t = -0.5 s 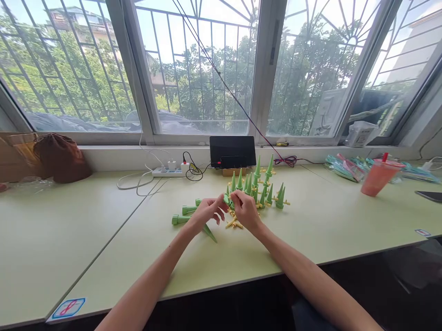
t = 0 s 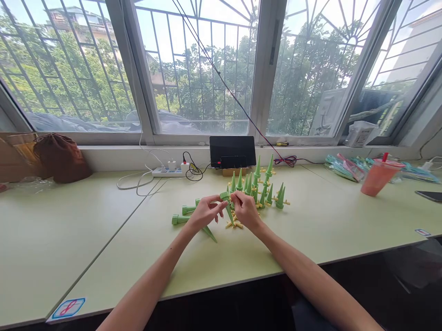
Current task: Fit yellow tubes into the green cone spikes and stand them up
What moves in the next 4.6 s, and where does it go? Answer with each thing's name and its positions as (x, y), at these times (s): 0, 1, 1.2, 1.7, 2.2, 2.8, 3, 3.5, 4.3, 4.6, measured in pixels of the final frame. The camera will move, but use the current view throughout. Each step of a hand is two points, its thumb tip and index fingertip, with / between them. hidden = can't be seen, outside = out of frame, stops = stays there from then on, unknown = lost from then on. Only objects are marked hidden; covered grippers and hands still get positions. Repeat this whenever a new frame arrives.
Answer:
left hand: (230, 204)/(226, 208) (225, 198)/(223, 202) (223, 192)/(225, 211) (226, 197)/(225, 212) (228, 204)/(230, 205) (224, 205)/(232, 199) (225, 205)/(233, 200) (230, 205)/(225, 211) stops

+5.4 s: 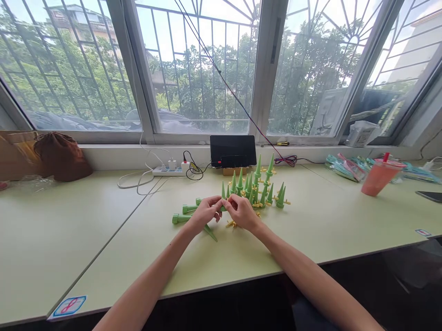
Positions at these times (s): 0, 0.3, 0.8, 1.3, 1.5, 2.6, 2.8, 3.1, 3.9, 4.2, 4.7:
green cone spike: (224, 196) (225, 196) (225, 196) (226, 196) (226, 196) (225, 196) (225, 196) (224, 196) (220, 201) (220, 202) (216, 203)
left hand: (229, 200)/(225, 208) (229, 202)/(226, 211) (229, 205)/(228, 212) (229, 205)/(230, 211) (229, 205)/(229, 211) (227, 196)/(223, 209) (226, 195)/(223, 209) (228, 198)/(226, 207) (223, 205)/(221, 205) (222, 208)/(221, 208) (220, 206)/(221, 200)
right hand: (225, 201)/(232, 209) (223, 205)/(232, 210) (224, 207)/(233, 212) (224, 207)/(233, 212) (224, 207)/(233, 212) (220, 206)/(233, 212) (220, 207)/(233, 212) (223, 203)/(232, 210) (231, 196)/(233, 204) (230, 200)/(230, 205) (231, 210)/(230, 210)

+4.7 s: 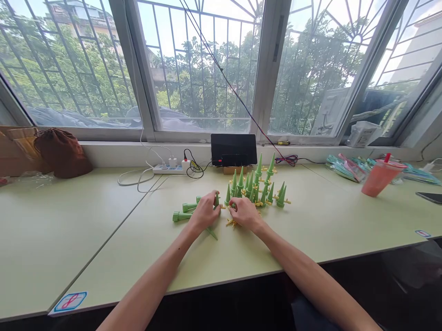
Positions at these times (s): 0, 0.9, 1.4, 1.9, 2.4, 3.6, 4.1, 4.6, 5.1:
small yellow valve piece: hidden (229, 208) (228, 200) (226, 198) (228, 195) hidden hidden hidden hidden
left hand: (220, 205)/(222, 198) (223, 198)/(222, 202) (228, 208)/(229, 206) (228, 204)/(228, 203) (227, 199)/(229, 202) (220, 192)/(219, 204) (220, 192)/(215, 197) (220, 198)/(216, 206) (216, 190)/(211, 200)
right hand: (231, 209)/(230, 208) (232, 207)/(232, 209) (230, 198)/(231, 199) (228, 198)/(231, 198) (229, 195)/(229, 197) (233, 191)/(234, 200) (235, 190)/(238, 201) (234, 190)/(234, 198) (229, 196)/(230, 201)

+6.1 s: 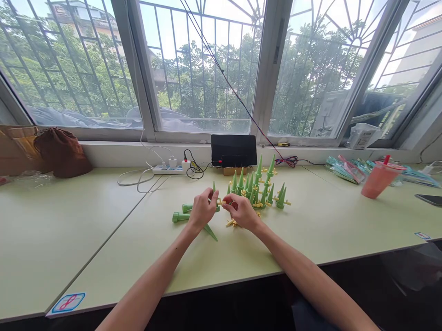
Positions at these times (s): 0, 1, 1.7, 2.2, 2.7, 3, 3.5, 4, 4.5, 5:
right hand: (223, 204)/(223, 205) (225, 200)/(228, 212) (223, 204)/(224, 207) (222, 205)/(224, 205) (223, 204)/(224, 207) (223, 203)/(226, 209) (222, 205)/(224, 208) (222, 204)/(224, 209) (223, 204)/(226, 212) (223, 204)/(225, 208)

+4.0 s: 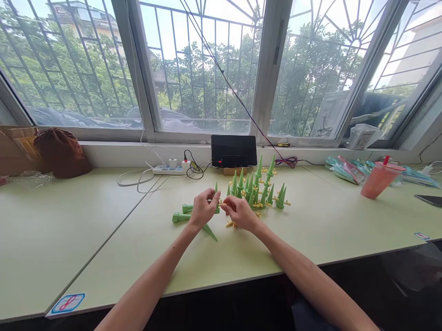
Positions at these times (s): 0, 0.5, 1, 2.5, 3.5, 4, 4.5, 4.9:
left hand: (222, 192)/(218, 201) (222, 193)/(218, 201) (223, 194)/(219, 200) (230, 200)/(229, 200) (229, 202)/(230, 201) (227, 202)/(229, 203) (228, 204)/(231, 200) (228, 202)/(231, 199)
right hand: (222, 205)/(224, 210) (223, 205)/(225, 212) (223, 204)/(225, 208) (225, 199)/(228, 205) (227, 197)/(232, 210) stops

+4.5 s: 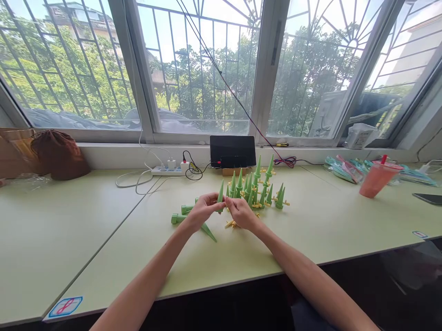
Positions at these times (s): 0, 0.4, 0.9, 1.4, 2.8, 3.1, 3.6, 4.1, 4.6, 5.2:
left hand: (228, 204)/(231, 201) (228, 202)/(230, 199) (227, 203)/(231, 200) (228, 204)/(230, 200) (228, 203)/(229, 202) (228, 202)/(228, 203) (225, 200)/(225, 202) (228, 207)/(227, 209) (227, 210)/(224, 211) (219, 199)/(215, 206)
right hand: (226, 198)/(230, 214) (227, 197)/(230, 211) (226, 199)/(227, 213) (227, 197)/(234, 214) (227, 195)/(237, 209) (227, 194)/(236, 209) (227, 196)/(230, 202) (228, 197)/(231, 203) (227, 199)/(228, 205) (219, 213)/(225, 220)

